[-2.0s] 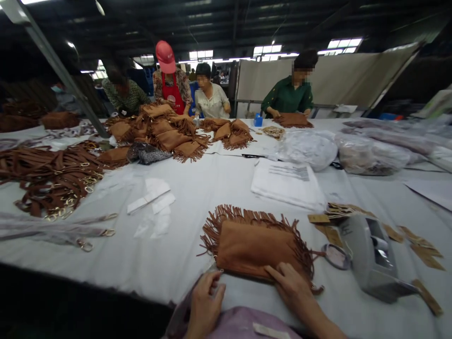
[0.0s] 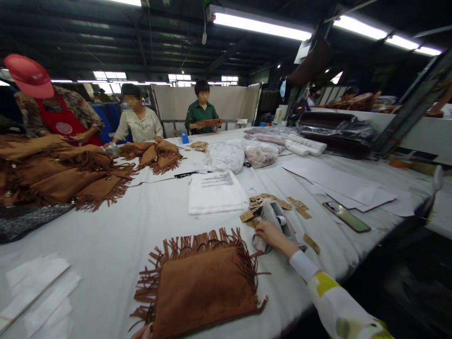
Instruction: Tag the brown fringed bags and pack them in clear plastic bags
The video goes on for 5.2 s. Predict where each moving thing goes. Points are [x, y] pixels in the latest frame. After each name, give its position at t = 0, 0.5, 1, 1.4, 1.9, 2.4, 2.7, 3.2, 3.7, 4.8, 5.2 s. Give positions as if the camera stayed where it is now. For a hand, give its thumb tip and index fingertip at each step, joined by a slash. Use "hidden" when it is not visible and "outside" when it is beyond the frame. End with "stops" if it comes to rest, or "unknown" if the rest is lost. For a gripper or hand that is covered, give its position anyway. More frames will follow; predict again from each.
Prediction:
brown fringed bag: [201, 288] [201, 288] [203, 281] [201, 280] [197, 281] [198, 280] [199, 279] [196, 281] [201, 277] [201, 279] [197, 281]
kraft hang tag with string: [254, 224] [248, 228] hidden hidden hidden hidden hidden outside outside outside outside
right hand: [257, 232]/[258, 237] [250, 221]/[249, 223] [168, 295]/[169, 302] [168, 300]/[169, 305] [154, 327]/[155, 338] [144, 338]/outside outside [139, 332]/outside [143, 317]/[146, 328] [145, 316]/[146, 322] outside

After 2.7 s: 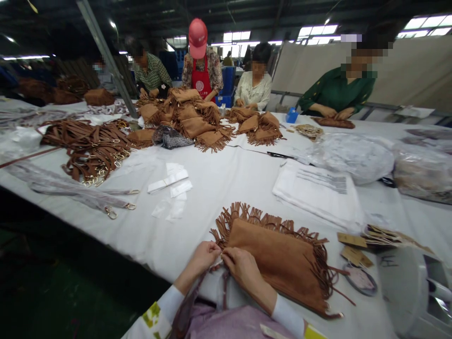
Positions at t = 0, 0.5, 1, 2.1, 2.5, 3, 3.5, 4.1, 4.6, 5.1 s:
kraft hang tag with string: hidden [232, 261] [233, 258] [236, 262] [229, 263] [230, 246] [228, 240] [203, 244] [229, 256] [229, 256]
left hand: [221, 250]/[221, 254] [216, 228]/[215, 236] [226, 244]/[225, 244] [221, 238]/[220, 245] [213, 233]/[215, 235] [224, 242]/[223, 234] [223, 244]/[229, 231] [194, 243]/[195, 249] [228, 263]/[220, 273] [234, 244]/[232, 255]
right hand: [225, 255]/[223, 257] [225, 247]/[222, 250] [227, 241]/[226, 248] [227, 241]/[226, 245] [238, 276]/[224, 261] [232, 237]/[230, 245] [233, 233]/[229, 240] [294, 266]/[290, 265] [324, 297]/[331, 314] [319, 299]/[315, 308]

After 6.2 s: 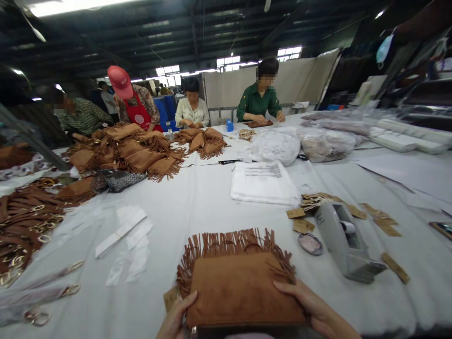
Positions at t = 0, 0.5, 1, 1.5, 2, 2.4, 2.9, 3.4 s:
brown fringed bag: [239, 287] [234, 219] [232, 239] [230, 265] [242, 251] stops
kraft hang tag with string: [171, 299] [171, 299] [171, 299] [171, 299] [171, 299] [171, 299] [171, 299] [220, 293]
left hand: [197, 290]/[200, 280] [207, 214]/[208, 213] unknown
right hand: [273, 278]/[267, 271] [260, 207]/[254, 204] unknown

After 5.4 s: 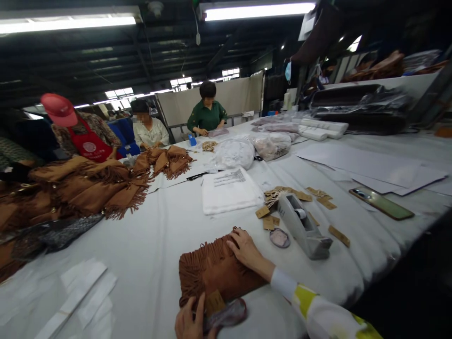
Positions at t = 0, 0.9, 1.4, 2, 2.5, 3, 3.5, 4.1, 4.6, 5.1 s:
brown fringed bag: [220, 271] [223, 262] [224, 257] [221, 259] [218, 271] [217, 270] stops
piece of clear tape: hidden hidden hidden [263, 186] [221, 239] [203, 265] hidden hidden hidden hidden
right hand: [230, 242]/[228, 238] [264, 242]/[261, 246] [276, 199]/[274, 204] [259, 183]/[262, 186] [231, 239]/[225, 237] [213, 288]/[209, 290] [226, 286]/[214, 269] [234, 286]/[223, 285] [230, 304]/[231, 307] [219, 266]/[218, 265]

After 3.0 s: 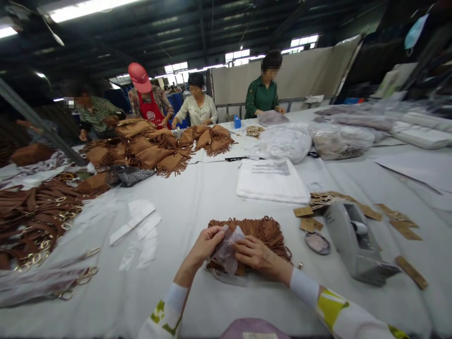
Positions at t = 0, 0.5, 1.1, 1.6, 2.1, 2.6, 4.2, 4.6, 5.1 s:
brown fringed bag: [247, 245] [246, 241] [245, 238] [246, 243] [245, 240] [244, 239] [246, 237] [250, 244] [258, 235]
left hand: [226, 231]/[229, 235] [245, 245]/[245, 250] [218, 263]/[216, 246] [229, 267]/[227, 252] [230, 245]/[227, 248] [234, 261]/[234, 241] [233, 278]/[232, 242] [230, 280]/[238, 258] [271, 270]/[277, 249]
right hand: [240, 257]/[235, 258] [250, 262]/[243, 244] [259, 265]/[249, 259] [252, 277]/[250, 280] [248, 243]/[246, 242] [257, 227]/[252, 231] [251, 294]/[253, 289] [255, 289]/[257, 290] [317, 249]/[313, 242]

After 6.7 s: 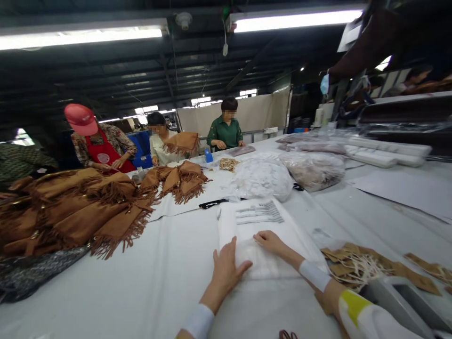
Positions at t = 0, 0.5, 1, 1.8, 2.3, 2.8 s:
clear plastic bag with printed text: [265, 235] [255, 224] [242, 225] [213, 275] [227, 331] [233, 329]
left hand: [251, 263]/[239, 239] [239, 227]/[239, 227] [190, 228]/[192, 231] [157, 293]/[154, 317] outside outside
right hand: [253, 236]/[261, 245] [253, 233]/[257, 228] [281, 228]/[281, 225] [276, 312]/[280, 315] outside outside

